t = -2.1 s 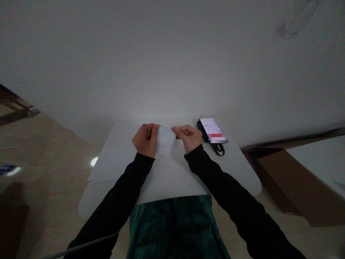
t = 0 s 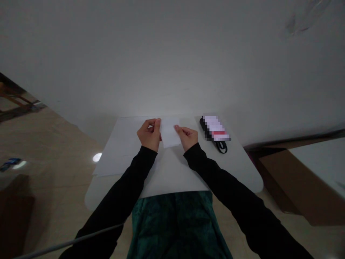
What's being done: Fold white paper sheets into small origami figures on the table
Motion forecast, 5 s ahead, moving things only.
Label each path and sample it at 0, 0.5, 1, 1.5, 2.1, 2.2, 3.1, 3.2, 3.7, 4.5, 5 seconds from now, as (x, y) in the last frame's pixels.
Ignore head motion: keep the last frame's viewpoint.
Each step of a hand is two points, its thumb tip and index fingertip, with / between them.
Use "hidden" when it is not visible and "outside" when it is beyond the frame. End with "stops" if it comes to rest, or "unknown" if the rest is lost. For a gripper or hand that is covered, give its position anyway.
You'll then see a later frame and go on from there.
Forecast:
small folded white paper: (170, 132) (171, 149) (167, 145) (169, 146) (171, 139) (174, 137) (174, 143) (174, 144) (170, 145) (173, 145) (177, 144)
left hand: (160, 119)/(159, 124) (173, 134)/(172, 136) (168, 134)/(168, 135) (171, 139)/(174, 141) (165, 132)/(167, 132) (163, 130)/(165, 131) (162, 154)/(170, 139) (162, 152)/(170, 139) (166, 137)/(165, 138) (165, 147)/(171, 137) (170, 160)/(179, 153)
right hand: (175, 125)/(175, 133) (168, 140)/(171, 144) (170, 139)/(172, 140) (172, 138)/(173, 141) (176, 129)/(177, 131) (180, 126)/(181, 128) (176, 133)/(177, 134) (176, 134)/(177, 134) (182, 128)/(180, 125) (189, 152)/(182, 155) (187, 143)/(186, 145)

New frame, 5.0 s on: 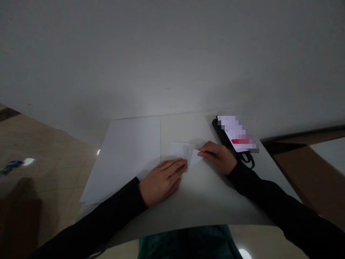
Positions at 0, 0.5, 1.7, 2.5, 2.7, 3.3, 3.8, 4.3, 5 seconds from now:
small folded white paper: (185, 155) (185, 155) (185, 154) (191, 154) stops
left hand: (179, 179)/(190, 169) (180, 183)/(190, 175) (183, 172)/(192, 164) (190, 166)/(192, 167) (190, 166)/(192, 167) (190, 164)/(192, 160) (188, 160)/(193, 156) (190, 166)/(194, 160) (187, 168)/(189, 163)
right hand: (199, 154)/(197, 156) (194, 153)/(196, 155) (191, 152)/(194, 154) (198, 155)/(197, 154) (205, 173)/(197, 168) (206, 176)/(193, 167) (205, 177)/(193, 167) (205, 177)/(192, 167) (204, 174)/(191, 166)

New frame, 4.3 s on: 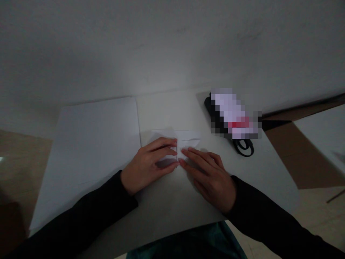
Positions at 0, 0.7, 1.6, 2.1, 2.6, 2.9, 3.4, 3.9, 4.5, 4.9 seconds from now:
left hand: (177, 163)/(182, 155) (174, 165)/(177, 158) (174, 165)/(180, 156) (173, 165)/(180, 155) (174, 164)/(178, 157) (174, 164)/(178, 156) (165, 161)/(180, 156) (161, 177)/(182, 164) (170, 163)/(174, 162) (175, 154)/(167, 155)
right hand: (196, 173)/(180, 163) (195, 170)/(180, 163) (194, 170)/(179, 163) (194, 170)/(179, 163) (193, 170)/(178, 160) (200, 165)/(185, 153) (189, 174)/(178, 161) (195, 176)/(179, 168) (199, 175)/(184, 164) (200, 171)/(184, 166)

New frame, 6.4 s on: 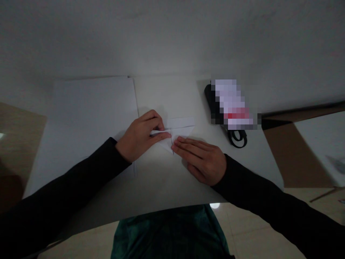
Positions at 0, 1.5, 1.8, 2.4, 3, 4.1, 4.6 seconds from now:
small folded white paper: (171, 134) (171, 133) (171, 134) (168, 141) stops
left hand: (171, 134)/(162, 134) (172, 143)/(164, 133) (171, 142)/(164, 135) (152, 173)/(163, 157) (172, 158)/(164, 161) (169, 160)/(178, 154) (170, 161)/(182, 151)
right hand: (188, 160)/(172, 149) (183, 160)/(171, 153) (185, 161)/(172, 154) (191, 153)/(187, 155) (184, 145)/(189, 152) (185, 142)/(189, 150) (184, 138)/(188, 144)

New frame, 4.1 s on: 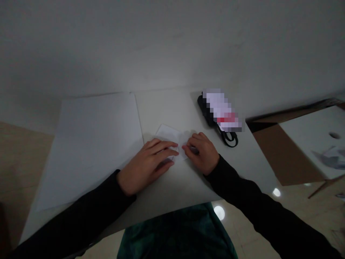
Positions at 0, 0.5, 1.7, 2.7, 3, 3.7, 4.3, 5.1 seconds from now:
small folded white paper: (170, 145) (171, 145) (175, 144) (175, 146) (174, 149) (176, 147) stops
left hand: (173, 163)/(180, 157) (173, 164)/(184, 154) (169, 161)/(184, 154) (171, 163)/(185, 153) (152, 162)/(177, 155) (175, 156)/(172, 158) (161, 167)/(158, 169) (176, 149)/(168, 147)
right hand: (185, 146)/(189, 153) (184, 142)/(188, 148) (192, 168)/(181, 155) (189, 170)/(177, 162) (194, 164)/(182, 162) (193, 164)/(181, 162) (193, 164)/(181, 162) (192, 167)/(179, 163)

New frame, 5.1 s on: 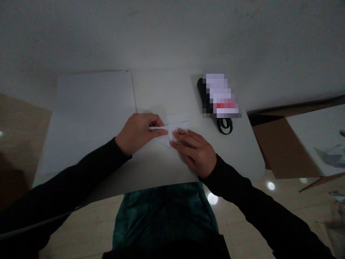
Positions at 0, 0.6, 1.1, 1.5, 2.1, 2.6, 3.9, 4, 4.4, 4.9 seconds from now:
left hand: (168, 132)/(161, 129) (168, 130)/(162, 125) (167, 130)/(162, 127) (167, 130)/(161, 127) (165, 128)/(163, 127) (165, 127)/(164, 127) (154, 143)/(171, 138) (153, 143)/(170, 139) (153, 146)/(170, 141) (153, 152)/(169, 143)
right hand: (182, 150)/(170, 144) (182, 151)/(170, 144) (183, 152)/(170, 138) (182, 151)/(169, 138) (178, 148)/(167, 141) (180, 147)/(167, 140) (179, 147)/(166, 140) (180, 147)/(167, 140) (180, 149)/(166, 140) (178, 157)/(167, 148)

